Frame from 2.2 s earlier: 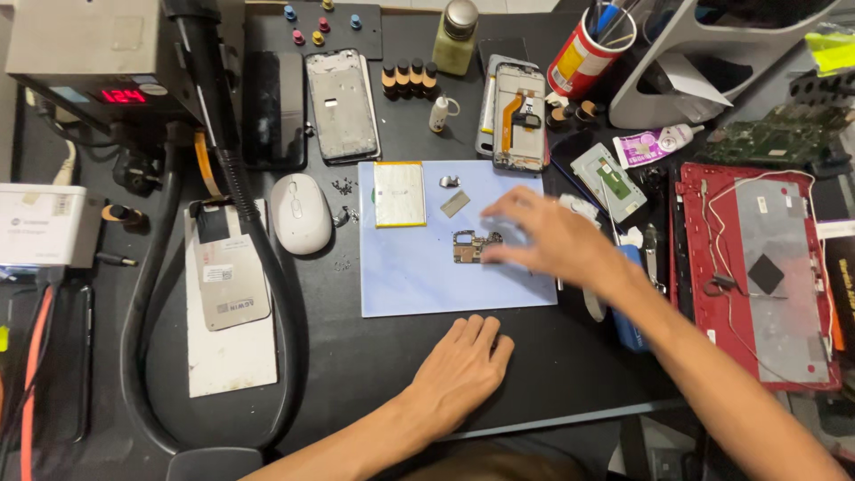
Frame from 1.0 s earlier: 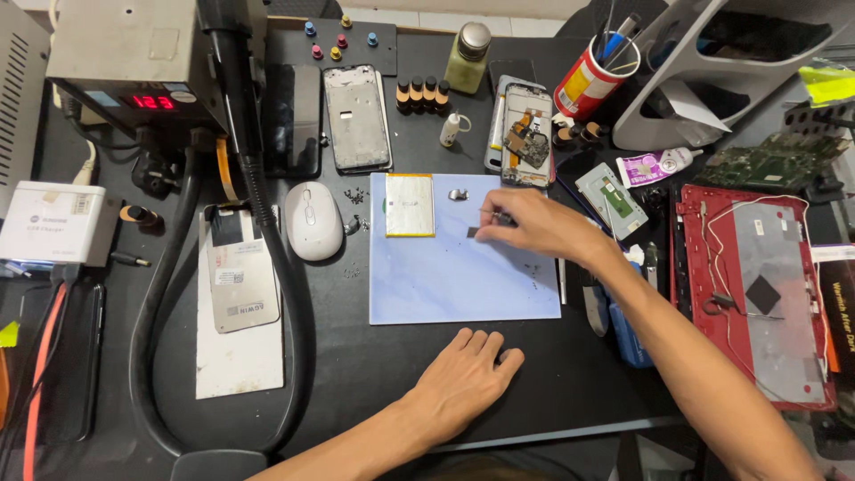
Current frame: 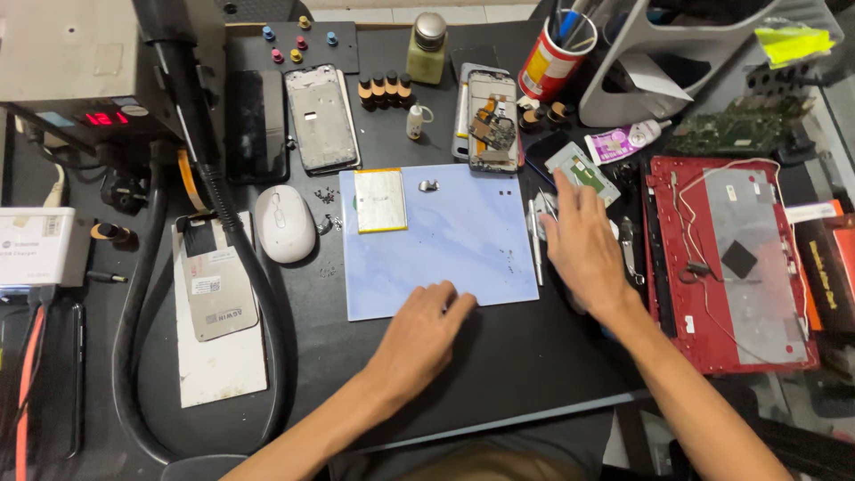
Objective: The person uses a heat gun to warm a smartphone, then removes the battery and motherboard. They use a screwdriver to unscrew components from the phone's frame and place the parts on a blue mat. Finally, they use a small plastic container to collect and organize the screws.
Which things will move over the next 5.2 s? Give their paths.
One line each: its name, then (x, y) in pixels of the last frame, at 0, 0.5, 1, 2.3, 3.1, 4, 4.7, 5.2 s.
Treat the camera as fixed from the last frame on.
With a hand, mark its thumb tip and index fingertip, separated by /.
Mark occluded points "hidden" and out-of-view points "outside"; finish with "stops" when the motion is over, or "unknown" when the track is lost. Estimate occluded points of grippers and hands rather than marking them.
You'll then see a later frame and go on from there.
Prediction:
white translucent pouch: (652, 76) (652, 76) (652, 76) (649, 64) (450, 316) (452, 354) (423, 333) (427, 330)
small narrow circuit board: hidden (424, 263) hidden (422, 254) (406, 259) stops
left hand: (440, 331)/(468, 300) (416, 276)/(425, 257) (432, 277)/(430, 258) (454, 293)/(461, 267) (441, 283)/(449, 282) (443, 391)/(434, 327) (431, 368)/(406, 307) (436, 366)/(407, 309)
right hand: (541, 220)/(557, 173) (502, 283)/(509, 238) (543, 256)/(545, 226) (627, 106)/(641, 85) (476, 408)/(461, 388) (465, 328)/(471, 337) (439, 243)/(409, 209) (475, 258)/(457, 241)

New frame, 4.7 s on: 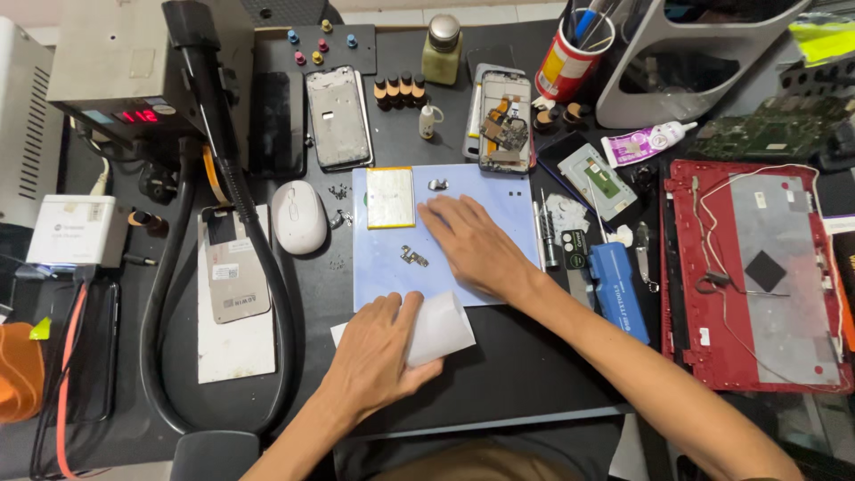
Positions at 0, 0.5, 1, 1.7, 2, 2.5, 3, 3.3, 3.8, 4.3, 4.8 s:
white translucent pouch: (430, 330) (433, 327) (431, 328) (445, 335) (445, 335) (441, 328) (437, 325) (442, 327) (421, 310) (408, 298) (424, 307)
left hand: (437, 365)/(416, 303) (442, 364)/(417, 306) (440, 365)/(413, 305) (447, 371)/(427, 308) (445, 372)/(425, 311) (439, 365)/(420, 301) (436, 356)/(414, 300) (443, 360)/(421, 300) (428, 338)/(403, 289) (427, 324)/(391, 280) (437, 330)/(405, 285)
right hand: (452, 243)/(424, 208) (488, 260)/(470, 242) (472, 244)/(449, 212) (535, 305)/(513, 267) (521, 282)/(500, 243) (519, 311)/(509, 284) (525, 310)/(516, 299) (483, 308)/(473, 298) (500, 293)/(478, 284) (511, 356)/(490, 314) (498, 380)/(530, 310)

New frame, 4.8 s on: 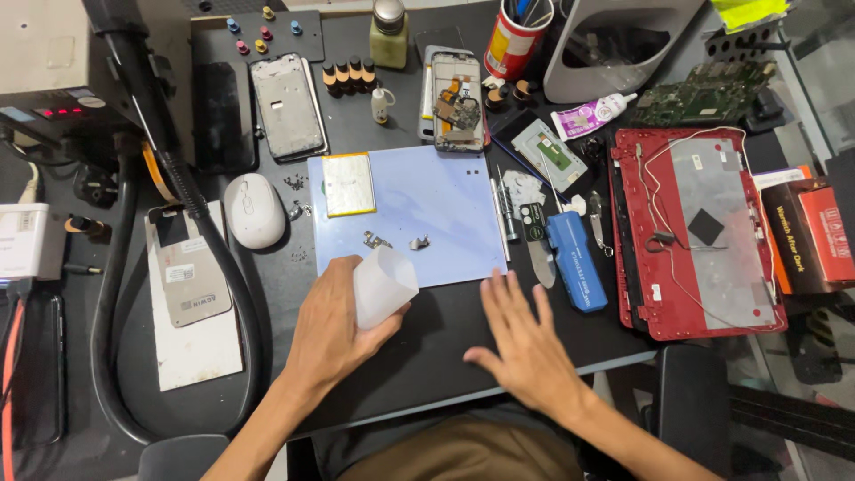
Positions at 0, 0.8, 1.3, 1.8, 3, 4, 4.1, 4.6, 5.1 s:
white translucent pouch: (382, 287) (391, 296) (399, 297) (393, 293) (393, 297) (357, 274) (335, 263) (336, 267) (358, 284)
small silver and black phone component: (418, 243) (418, 243) (418, 243) (418, 243) (418, 243) (418, 243) (418, 243) (356, 257) (296, 270)
left hand: (401, 312)/(364, 270) (405, 322)/(372, 276) (411, 325)/(380, 275) (407, 319)/(373, 273) (407, 323)/(375, 275) (374, 302)/(337, 260) (358, 284)/(316, 248) (354, 289)/(318, 254) (370, 320)/(337, 262)
right hand: (466, 355)/(491, 283) (453, 261)/(481, 262) (435, 376)/(451, 305) (457, 327)/(501, 275) (458, 347)/(454, 297) (429, 340)/(434, 269) (424, 331)/(425, 268) (427, 299)/(422, 276) (371, 283)/(365, 272)

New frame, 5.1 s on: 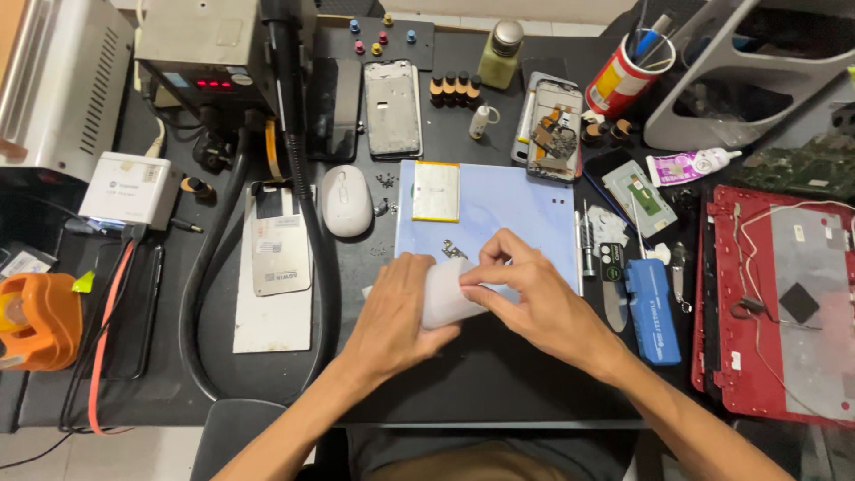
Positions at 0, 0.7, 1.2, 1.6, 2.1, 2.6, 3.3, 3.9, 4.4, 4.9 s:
white translucent pouch: (449, 294) (446, 291) (448, 287) (447, 286) (429, 273) (434, 277) (460, 297) (461, 298) stops
small black phone component: (382, 207) (382, 207) (458, 228) (454, 273) hidden hidden hidden hidden hidden hidden
left hand: (452, 331)/(434, 269) (451, 322)/(423, 283) (458, 313)/(424, 278) (468, 311)/(432, 271) (454, 291)/(413, 262) (459, 298)/(419, 265) (479, 320)/(443, 272) (480, 321)/(445, 275) (478, 323)/(447, 278) (478, 328)/(448, 283)
right hand: (469, 296)/(465, 284) (388, 210)/(395, 197) (468, 220)/(474, 208) (480, 277)/(469, 259) (491, 391)/(483, 329) (522, 388)/(532, 327) (523, 428)/(565, 350) (559, 379)/(609, 318) (531, 422)/(567, 342) (557, 373)/(609, 317)

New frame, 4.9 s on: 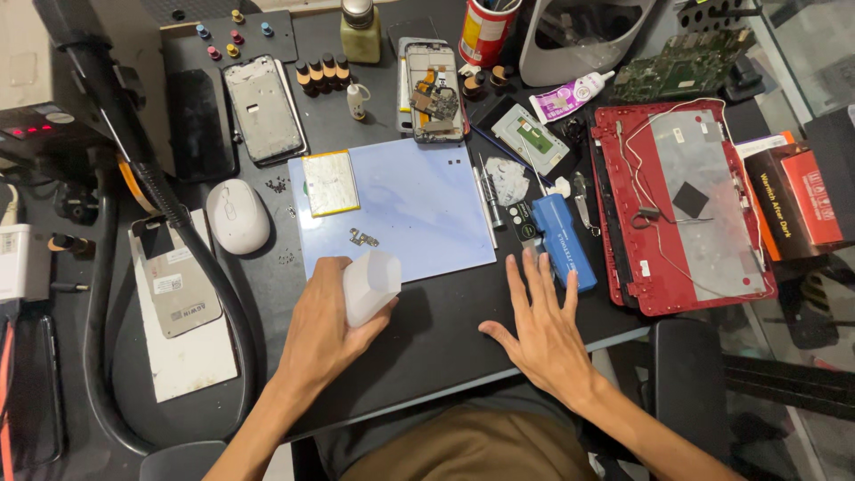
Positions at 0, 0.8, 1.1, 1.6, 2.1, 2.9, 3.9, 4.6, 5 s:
white translucent pouch: (370, 286) (378, 292) (375, 294) (375, 292) (377, 293) (383, 302) (373, 290) (328, 268) (347, 273)
left hand: (390, 306)/(348, 271) (390, 317)/(361, 275) (389, 317)/(359, 277) (387, 315)/(356, 278) (391, 318)/(360, 282) (395, 328)/(368, 285) (390, 317)/(361, 275) (353, 281)/(315, 254) (368, 283)/(332, 257)
right hand: (483, 326)/(517, 259) (426, 369)/(462, 294) (410, 367)/(421, 301) (472, 349)/(453, 316) (488, 318)/(469, 310) (408, 288)/(424, 271) (418, 279)/(415, 266) (475, 384)/(452, 314) (496, 338)/(490, 290)

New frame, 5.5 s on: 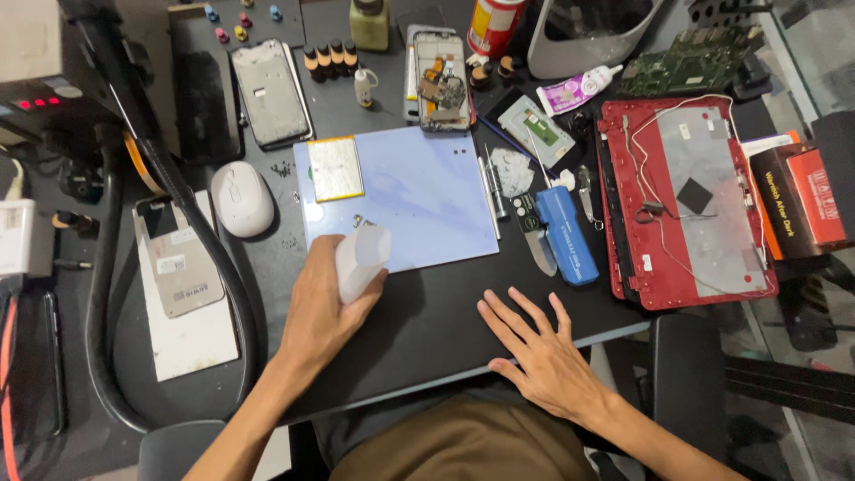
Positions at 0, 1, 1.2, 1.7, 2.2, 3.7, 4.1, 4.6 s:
white translucent pouch: (359, 262) (393, 291) (393, 294) (483, 226) (604, 16) (600, 22) stops
left hand: (381, 273)/(348, 244) (400, 318)/(383, 266) (404, 320)/(384, 267) (420, 309)/(387, 227) (418, 292)/(396, 223) (361, 255)/(344, 223) (351, 241)/(338, 206) (367, 244)/(356, 214)
right hand: (489, 365)/(483, 304) (408, 287)/(412, 275) (408, 291)/(418, 278) (552, 190)/(531, 180) (674, 37)/(651, 34) (291, 38)/(290, 15) (302, 37)/outside (306, 49)/outside

